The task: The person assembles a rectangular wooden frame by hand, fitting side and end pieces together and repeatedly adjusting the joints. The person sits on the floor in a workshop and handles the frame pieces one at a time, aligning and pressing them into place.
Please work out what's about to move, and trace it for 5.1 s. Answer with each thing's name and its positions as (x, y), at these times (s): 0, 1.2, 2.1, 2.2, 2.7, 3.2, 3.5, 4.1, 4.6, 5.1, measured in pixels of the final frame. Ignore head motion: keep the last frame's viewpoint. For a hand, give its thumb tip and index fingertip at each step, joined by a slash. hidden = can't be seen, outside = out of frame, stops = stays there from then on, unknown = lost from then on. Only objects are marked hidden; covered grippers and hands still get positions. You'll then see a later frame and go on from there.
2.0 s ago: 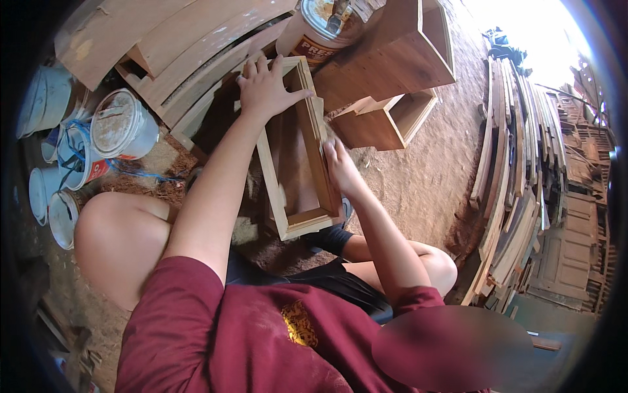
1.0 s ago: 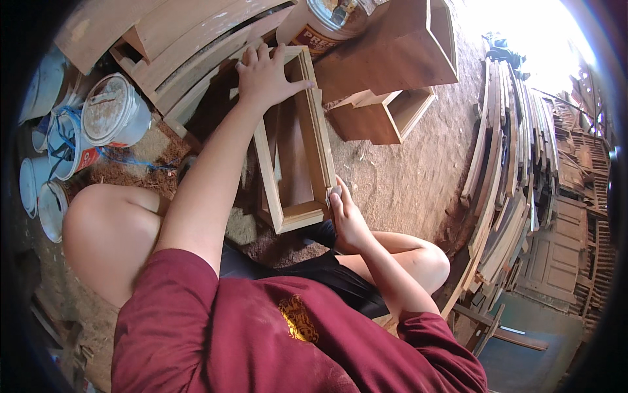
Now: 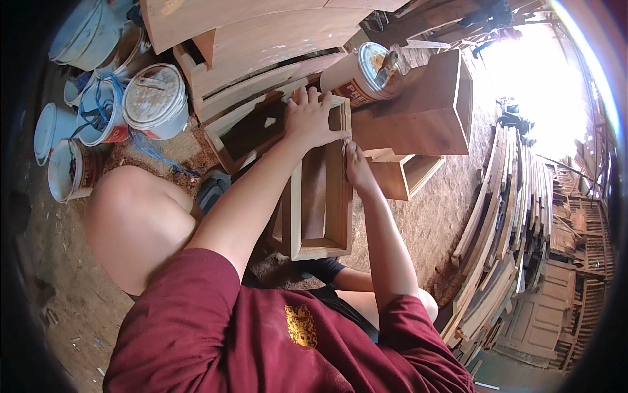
small piece of sandpaper: (347, 146) (348, 154) (349, 216) (348, 190) (346, 210) (347, 140) (343, 195) (348, 153) (345, 212) (345, 140)
left hand: (345, 136)/(328, 91) (342, 133)/(325, 91) (341, 131)/(323, 92) (341, 130)/(323, 91) (341, 130)/(321, 91) (341, 124)/(325, 90) (336, 122)/(321, 91) (339, 112)/(319, 88) stops
right hand: (350, 141)/(344, 140) (347, 153)/(349, 149) (351, 214)/(349, 205) (350, 189)/(349, 181) (347, 207)/(349, 195) (349, 137)/(343, 136) (345, 194)/(350, 183) (349, 151)/(350, 146) (347, 212)/(352, 202) (347, 140)/(349, 138)

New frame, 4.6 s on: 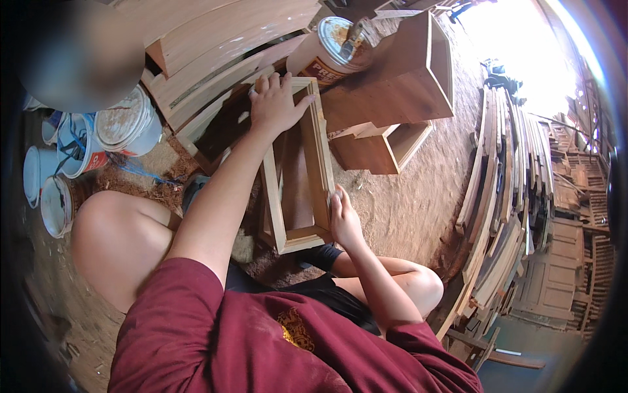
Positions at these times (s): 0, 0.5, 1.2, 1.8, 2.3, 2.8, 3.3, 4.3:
small piece of sandpaper: (334, 196) (323, 122) (325, 141) (325, 154) (315, 149) (310, 146) (316, 141) (310, 132)
right hand: (335, 196)/(339, 185) (324, 121)/(328, 118) (327, 142)/(331, 136) (327, 153)/(329, 149) (313, 148)/(327, 141) (309, 146)/(324, 137) (311, 142)/(330, 131) (305, 134)/(327, 122)

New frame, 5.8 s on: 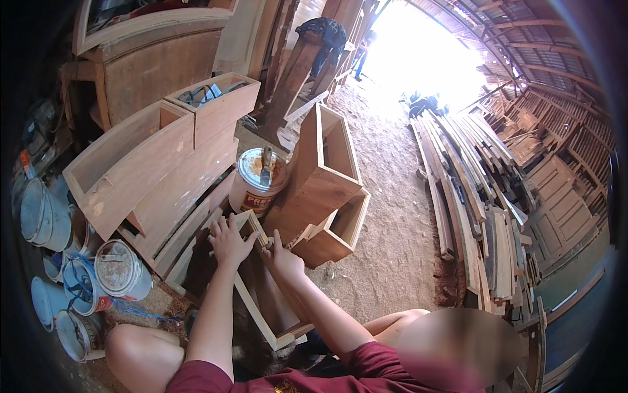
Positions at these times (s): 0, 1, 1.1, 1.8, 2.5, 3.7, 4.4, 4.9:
small piece of sandpaper: (268, 246) (305, 299) (305, 297) (299, 296) (296, 300) stops
right hand: (267, 251)/(281, 230) (303, 315)/(306, 284) (303, 316)/(305, 284) (306, 322)/(299, 290) (308, 314)/(302, 308) (305, 318)/(306, 312) stops

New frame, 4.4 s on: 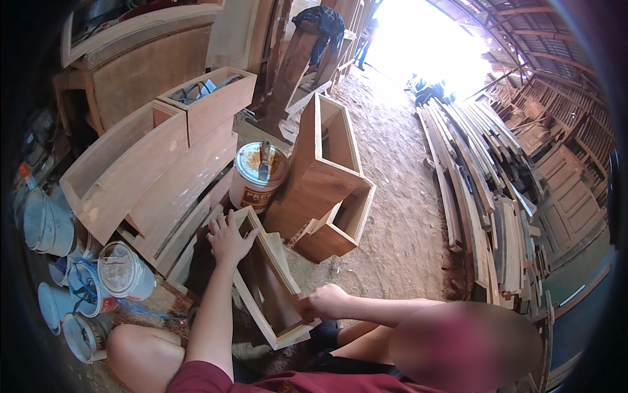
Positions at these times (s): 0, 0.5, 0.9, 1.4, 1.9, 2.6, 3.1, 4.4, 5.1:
right hand: (308, 318)/(311, 312) (310, 316)/(309, 312) (310, 316)/(308, 310) (335, 301)/(328, 295) (325, 349)/(326, 336) (319, 350)/(321, 347) (321, 350)/(319, 346) (326, 363)/(320, 359) (345, 323)/(339, 311)

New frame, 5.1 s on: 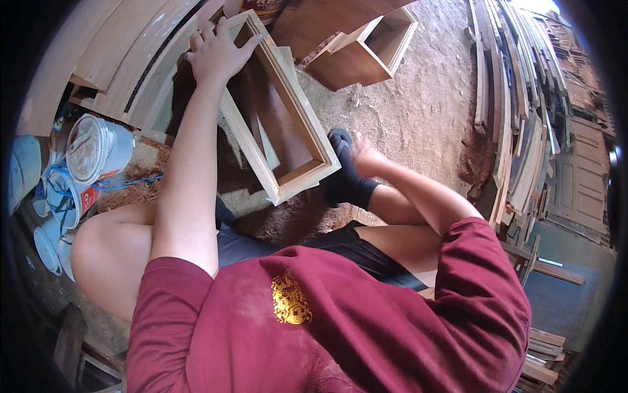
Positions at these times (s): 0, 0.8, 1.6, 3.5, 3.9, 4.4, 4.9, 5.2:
rectangular wooden box frame: (273, 111) (277, 114) (272, 110) (235, 97) (218, 84) (230, 96) (259, 106) (260, 106)
left hand: (258, 38)/(222, 17) (262, 36)/(222, 17) (258, 39)/(221, 17) (224, 53)/(190, 44) (215, 50)/(181, 42) (223, 55)/(189, 43) (216, 34)/(172, 38) (207, 30)/(181, 37)
right hand: (357, 170)/(353, 154) (325, 193)/(319, 183) (339, 215)/(336, 206) (342, 164)/(335, 164) (342, 147)/(342, 133) (351, 127)/(346, 124) (411, 137)/(404, 139) (401, 81)/(399, 77)

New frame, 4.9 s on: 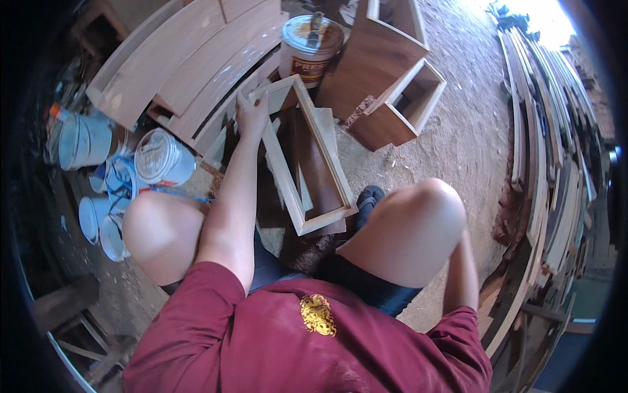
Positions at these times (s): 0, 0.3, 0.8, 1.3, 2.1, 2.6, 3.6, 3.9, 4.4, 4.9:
rectangular wooden box frame: (301, 157) (303, 158) (312, 162) (315, 154) (311, 159) (303, 162) (313, 158) stops
small piece of sandpaper: hidden (412, 132) (380, 152) (377, 155) (371, 161) (362, 167) (337, 127) (326, 108) (329, 111) (323, 103)
left hand: (269, 92)/(235, 90) (263, 87)/(243, 89) (271, 91)/(257, 98) (274, 100)/(249, 100) (271, 105)/(251, 89) (270, 101)/(253, 96) (276, 95)/(259, 99) stops
right hand: (437, 193)/(432, 197) (412, 136)/(412, 133) (374, 149)/(381, 151) (434, 216)/(428, 208) (363, 157)/(373, 160) (348, 155)/(354, 160) (324, 117)/(337, 115) (315, 91)/(325, 93) (316, 94)/(327, 96) (310, 92)/(323, 93)

